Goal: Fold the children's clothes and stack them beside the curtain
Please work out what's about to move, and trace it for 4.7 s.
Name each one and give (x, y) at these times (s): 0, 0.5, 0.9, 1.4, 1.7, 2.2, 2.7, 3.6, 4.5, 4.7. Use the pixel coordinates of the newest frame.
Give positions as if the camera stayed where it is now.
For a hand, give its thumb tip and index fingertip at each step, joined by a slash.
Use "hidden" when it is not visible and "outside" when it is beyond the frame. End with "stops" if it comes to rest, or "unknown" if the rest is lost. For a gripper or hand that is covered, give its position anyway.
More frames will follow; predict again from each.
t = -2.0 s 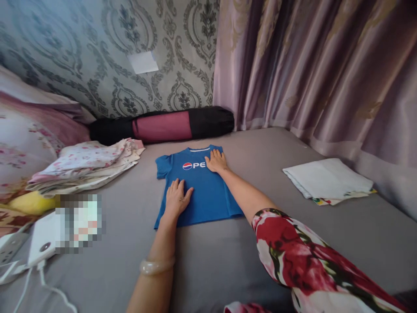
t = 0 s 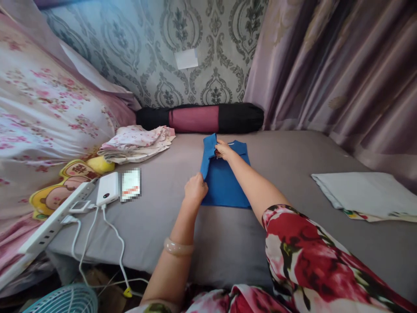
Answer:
left hand: (203, 183)/(203, 181) (209, 186)/(207, 182) (208, 199)/(207, 185) (205, 201)/(204, 183) (204, 191)/(203, 180) (221, 184)/(214, 171) (211, 161)/(211, 166) (210, 150)/(211, 146) stops
right hand: (214, 148)/(211, 142) (217, 154)/(218, 154) unknown

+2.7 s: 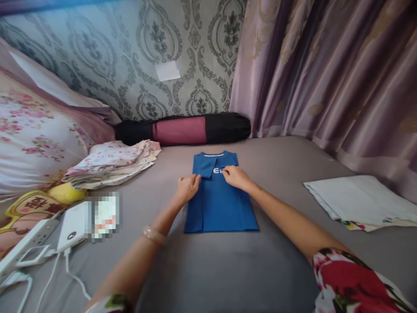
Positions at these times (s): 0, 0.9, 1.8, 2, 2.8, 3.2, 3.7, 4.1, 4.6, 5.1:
left hand: (200, 178)/(201, 181) (198, 163)/(200, 158) (197, 164)/(199, 157) (196, 165)/(199, 158) (198, 160)/(195, 153) (201, 188)/(198, 179) (207, 197)/(201, 185) stops
right hand: (224, 172)/(222, 176) (207, 158)/(207, 160) (207, 166)/(204, 162) (204, 168)/(199, 165) (212, 169)/(204, 169) (193, 166)/(195, 158) (191, 168)/(194, 161) (191, 165)/(195, 158) (192, 164)/(194, 157) (192, 169)/(196, 161)

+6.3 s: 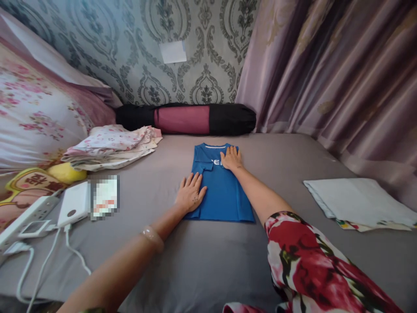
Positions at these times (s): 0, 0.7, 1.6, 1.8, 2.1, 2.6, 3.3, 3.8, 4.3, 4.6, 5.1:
left hand: (206, 187)/(202, 176) (206, 187)/(202, 175) (200, 194)/(199, 183) (204, 201)/(199, 187) (208, 218)/(202, 200) (194, 220)/(197, 220) (187, 214)/(200, 206) (189, 206)/(195, 202) (193, 191)/(191, 195) (191, 190)/(189, 189) (185, 192)/(185, 185)
right hand: (221, 152)/(229, 147) (201, 159)/(206, 152) (237, 191)/(238, 178) (236, 201)/(237, 185) (234, 223)/(235, 202) (247, 225)/(236, 218) (250, 219)/(236, 210) (248, 212)/(238, 209) (245, 195)/(243, 190) (246, 194)/(245, 190) (250, 192)/(247, 188)

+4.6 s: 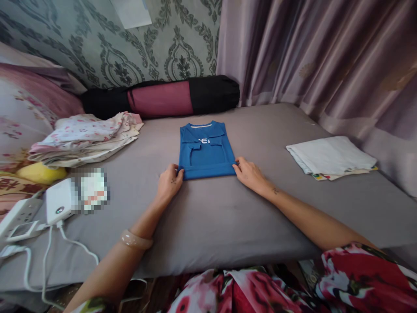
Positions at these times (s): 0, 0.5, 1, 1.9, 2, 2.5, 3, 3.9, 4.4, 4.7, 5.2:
left hand: (182, 170)/(180, 170) (176, 172)/(176, 166) (205, 166)/(203, 154) (204, 167)/(198, 156) (205, 167)/(198, 156) (197, 165)/(193, 155) (197, 166)/(193, 156) (206, 181)/(207, 178) (204, 175)/(204, 175) (190, 177)/(196, 174) (176, 177)/(192, 168)
right hand: (235, 166)/(234, 162) (238, 163)/(236, 160) (208, 169)/(204, 156) (211, 166)/(207, 156) (211, 166)/(207, 156) (219, 162)/(218, 151) (219, 162)/(219, 151) (212, 180)/(208, 176) (221, 170)/(216, 171) (231, 168)/(220, 166) (243, 168)/(226, 161)

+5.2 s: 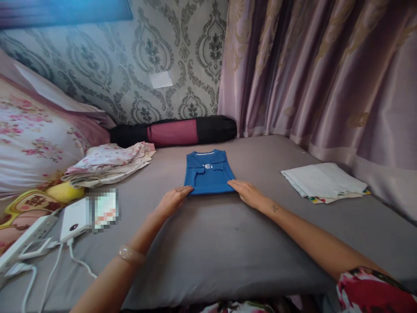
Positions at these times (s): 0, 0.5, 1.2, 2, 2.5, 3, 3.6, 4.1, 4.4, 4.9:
blue children's T-shirt: (208, 173) (213, 199) (211, 186) (212, 182) stops
left hand: (181, 197)/(195, 190) (179, 229)/(195, 224) (186, 178)/(188, 181) (188, 174)/(188, 174) (189, 173)/(187, 175) (186, 170)/(186, 175) (208, 181)/(204, 173) (208, 181)/(202, 173) (204, 178)/(195, 171) (200, 178)/(193, 172)
right hand: (243, 191)/(227, 184) (260, 222)/(239, 222) (233, 172)/(233, 177) (231, 168)/(232, 170) (231, 169)/(233, 170) (232, 168)/(234, 170) (210, 182)/(208, 173) (212, 180)/(214, 171) (216, 176)/(222, 168) (223, 175)/(227, 167)

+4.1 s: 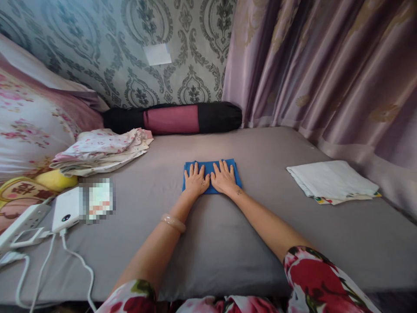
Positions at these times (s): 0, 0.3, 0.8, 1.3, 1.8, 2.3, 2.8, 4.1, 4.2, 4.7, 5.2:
left hand: (209, 175)/(203, 166) (204, 172)/(195, 163) (200, 171)/(193, 163) (192, 178)/(189, 169) (190, 178)/(188, 170) (190, 178)/(188, 171) (190, 179)/(188, 171) (174, 171)/(175, 167) (174, 171)/(175, 167) (176, 171)/(176, 167) (184, 175)/(186, 167)
right hand: (212, 173)/(215, 164) (217, 169)/(224, 161) (225, 169)/(229, 161) (220, 170)/(225, 161) (207, 169)/(212, 160) (205, 171)/(211, 162) (196, 173)/(201, 164) (179, 181)/(183, 169) (179, 181)/(183, 169) (182, 174)/(187, 165) (192, 171)/(195, 162)

